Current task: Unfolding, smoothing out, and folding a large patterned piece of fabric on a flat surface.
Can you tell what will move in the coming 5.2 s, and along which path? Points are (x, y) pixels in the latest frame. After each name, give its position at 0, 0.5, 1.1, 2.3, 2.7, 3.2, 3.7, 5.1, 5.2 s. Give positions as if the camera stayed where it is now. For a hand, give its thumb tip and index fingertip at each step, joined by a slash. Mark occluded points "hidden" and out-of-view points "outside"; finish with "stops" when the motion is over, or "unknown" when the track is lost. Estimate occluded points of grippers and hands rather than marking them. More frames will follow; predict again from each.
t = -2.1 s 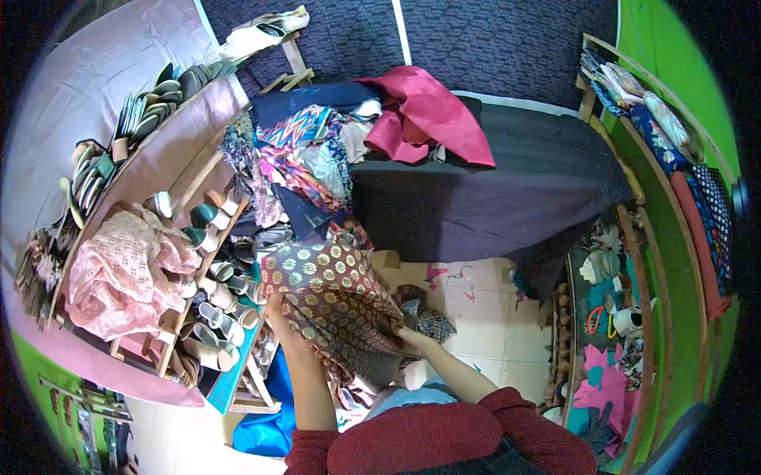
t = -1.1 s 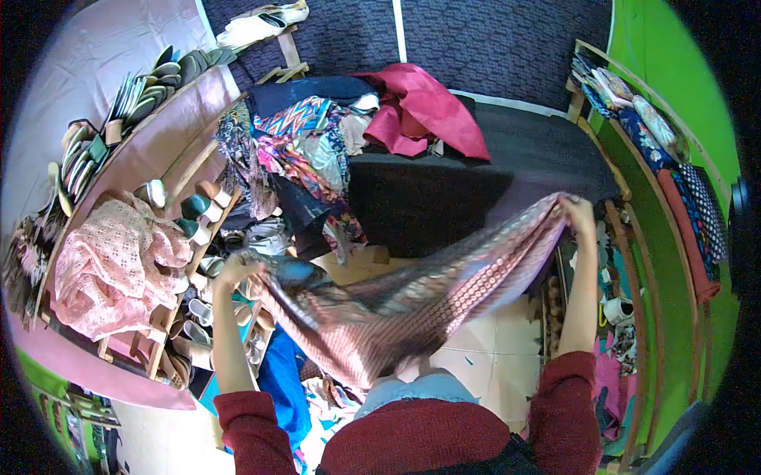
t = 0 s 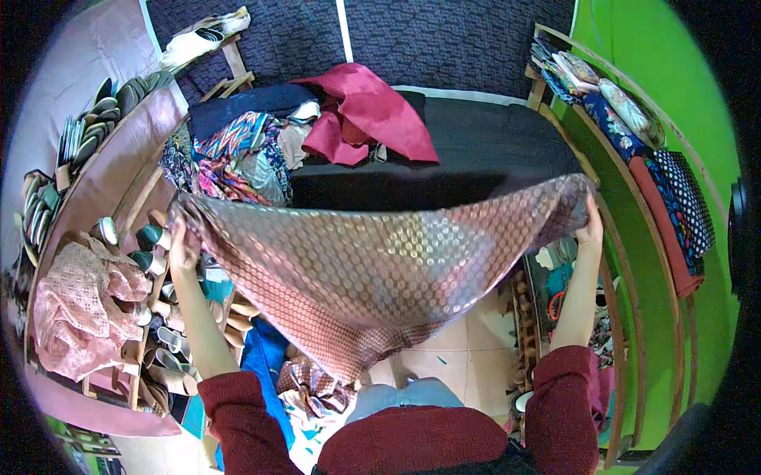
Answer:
brown fabric with gold dots: (375, 273) (384, 290) (365, 270) (364, 278) (371, 288) (412, 281) (460, 184) (465, 132) (461, 123)
left hand: (200, 216)/(202, 211) (197, 223)/(204, 219) (169, 235)/(180, 218) (173, 244)/(174, 243) (178, 252)/(174, 250) (217, 207)/(226, 205) (328, 122)/(332, 98) (390, 67)/(392, 69) (395, 67)/(397, 66)
right hand: (579, 198)/(572, 194) (565, 189)/(566, 175) (566, 188)/(560, 176) (597, 180)/(594, 174) (592, 206)/(590, 197) (598, 200)/(594, 202) (611, 177)/(621, 156) (526, 102)/(528, 103) (524, 95)/(528, 93)

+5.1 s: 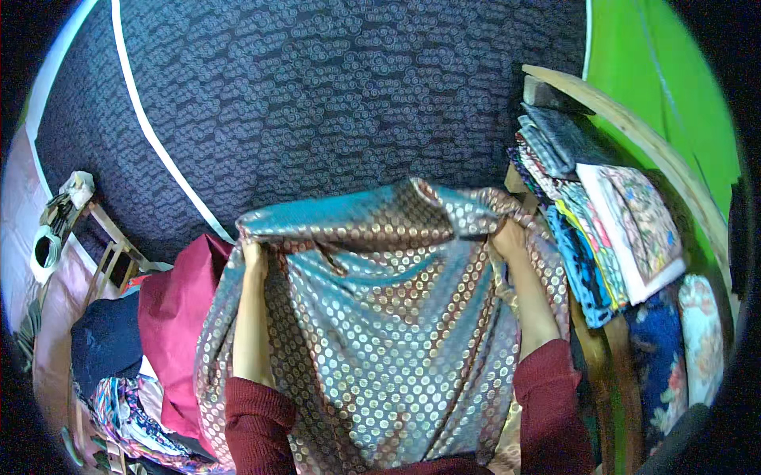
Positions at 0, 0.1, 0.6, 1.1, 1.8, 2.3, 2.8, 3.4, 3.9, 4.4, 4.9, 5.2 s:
brown fabric with gold dots: (380, 332) (373, 317) (369, 349) (374, 373) (366, 388) (360, 414) (361, 422) (358, 433) (370, 424) (359, 453) (373, 419) (375, 424)
left hand: (249, 227)/(259, 221) (261, 219)/(267, 213) (235, 249)/(217, 231) (308, 439)/(297, 412) (264, 449)/(245, 443) (255, 458)/(226, 454) (227, 451)/(223, 448) (224, 452)/(211, 443) (221, 454)/(213, 448) (202, 461)/(205, 463) (229, 452)/(229, 448) (217, 449)/(216, 441)
right hand: (494, 227)/(497, 226) (489, 214)/(498, 205) (482, 210)/(488, 197) (498, 360)/(525, 327) (584, 383)/(605, 373) (524, 426)/(552, 412) (550, 427)/(556, 413) (531, 450)/(550, 439) (458, 456)/(465, 462) (538, 473)/(534, 474) (512, 456)/(522, 442) (560, 441)/(588, 424)

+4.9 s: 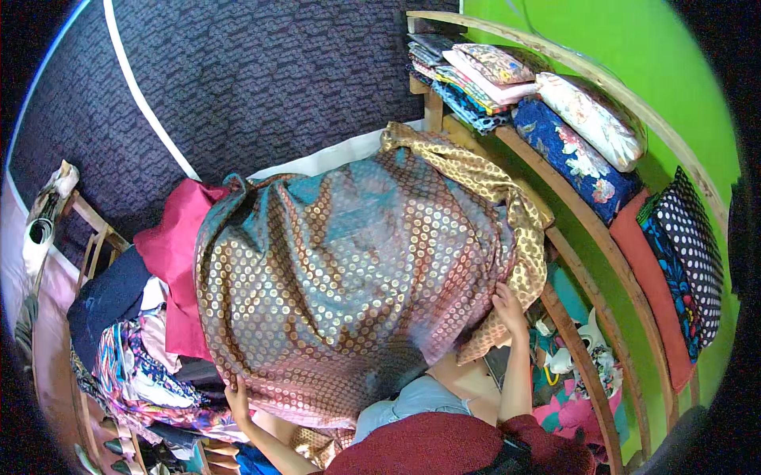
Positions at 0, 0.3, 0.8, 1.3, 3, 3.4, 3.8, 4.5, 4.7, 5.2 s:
brown fabric with gold dots: (357, 279) (359, 275) (366, 271) (370, 267) (368, 269) (361, 276) (365, 268) (359, 230) (355, 229) (348, 221)
left hand: (237, 376)/(237, 378) (225, 379)/(223, 373) (225, 375)/(220, 371) (215, 379)/(217, 370) (241, 376)/(232, 372) (233, 366)/(230, 359) (224, 367)/(203, 364) (252, 206)/(231, 200) (232, 211)/(228, 213) (196, 194)/(202, 187)
right hand: (493, 296)/(498, 284) (532, 274)/(551, 254) (500, 276)/(526, 274) (557, 258)/(557, 258) (555, 257)/(570, 246) (488, 266)/(494, 247) (475, 239)/(479, 230) (397, 159)/(409, 134) (410, 152)/(424, 142) (460, 141)/(464, 147)

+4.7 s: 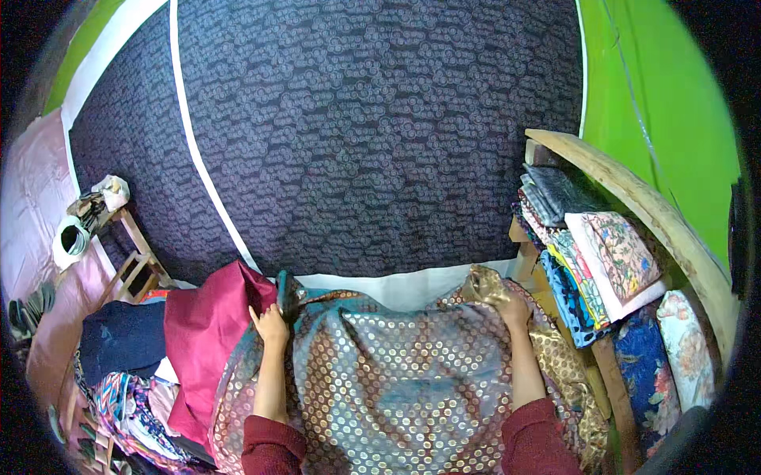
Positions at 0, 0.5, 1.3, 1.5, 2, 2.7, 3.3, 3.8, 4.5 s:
brown fabric with gold dots: (404, 380) (396, 386) (389, 420) (385, 417) (379, 408) (392, 432) (417, 453) (416, 447) (404, 473)
left hand: (278, 314)/(274, 313) (234, 306)/(242, 297) (259, 409)/(232, 378) (299, 373)/(297, 349) (235, 325)/(231, 322) (218, 390)/(198, 387) (402, 436)/(399, 419) (361, 468)/(363, 458) (362, 468)/(369, 462)
right hand: (490, 302)/(509, 290) (547, 295)/(548, 300) (535, 325)/(537, 314) (483, 327)/(481, 309) (469, 325)/(472, 316) (514, 325)/(511, 322) (424, 422)/(432, 414) (527, 412)/(533, 403) (559, 439)/(555, 432)

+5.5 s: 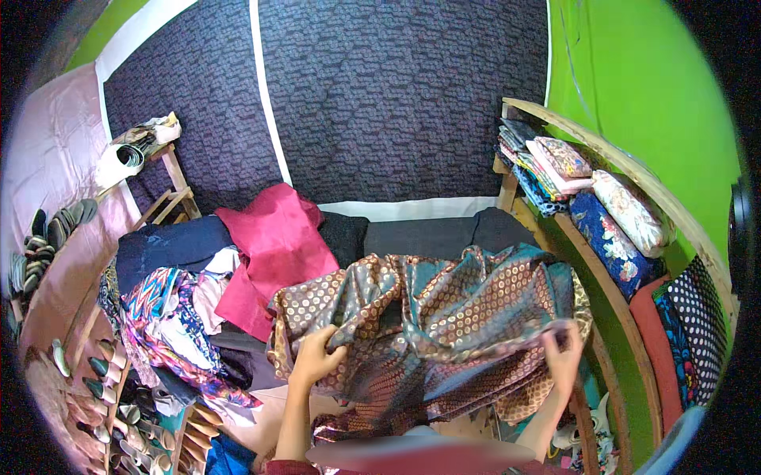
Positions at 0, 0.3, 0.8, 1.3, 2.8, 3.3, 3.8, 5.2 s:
brown fabric with gold dots: (422, 332) (423, 329) (417, 330) (415, 333) (420, 338) (418, 343) (425, 338) (384, 473)
left hand: (343, 346)/(339, 333) (381, 351)/(374, 333) (343, 360)/(341, 351) (294, 343)/(298, 339) (379, 334)/(388, 307) (374, 313)/(372, 305) (354, 265)/(349, 259) (191, 304)/(193, 300)
right hand: (544, 337)/(550, 327) (423, 369)/(421, 331) (400, 359)/(393, 342) (439, 357)/(427, 347) (386, 331)/(385, 299) (405, 320)/(418, 311) (418, 360)/(412, 328) outside

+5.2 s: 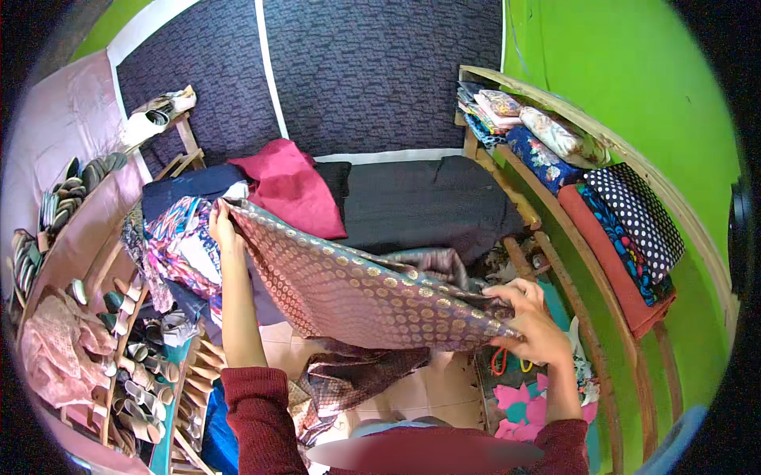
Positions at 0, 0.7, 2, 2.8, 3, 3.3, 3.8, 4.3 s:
brown fabric with gold dots: (357, 297) (252, 357) (354, 339) (407, 179) (409, 164) (406, 186) (403, 196) (403, 173)
left hand: (224, 197)/(226, 196) (69, 257)/(72, 267) (254, 245)/(261, 248) (360, 132)/(345, 111) (361, 119)/(345, 102) (368, 161)/(353, 143) (353, 164)/(347, 162) (369, 151)/(367, 148)
right hand: (494, 346)/(498, 330) (430, 338)/(437, 317) (507, 258)/(507, 250) (480, 138)/(481, 117) (479, 117)/(476, 106) (460, 156)/(457, 144) (455, 156)/(466, 143) (478, 189)/(489, 189)

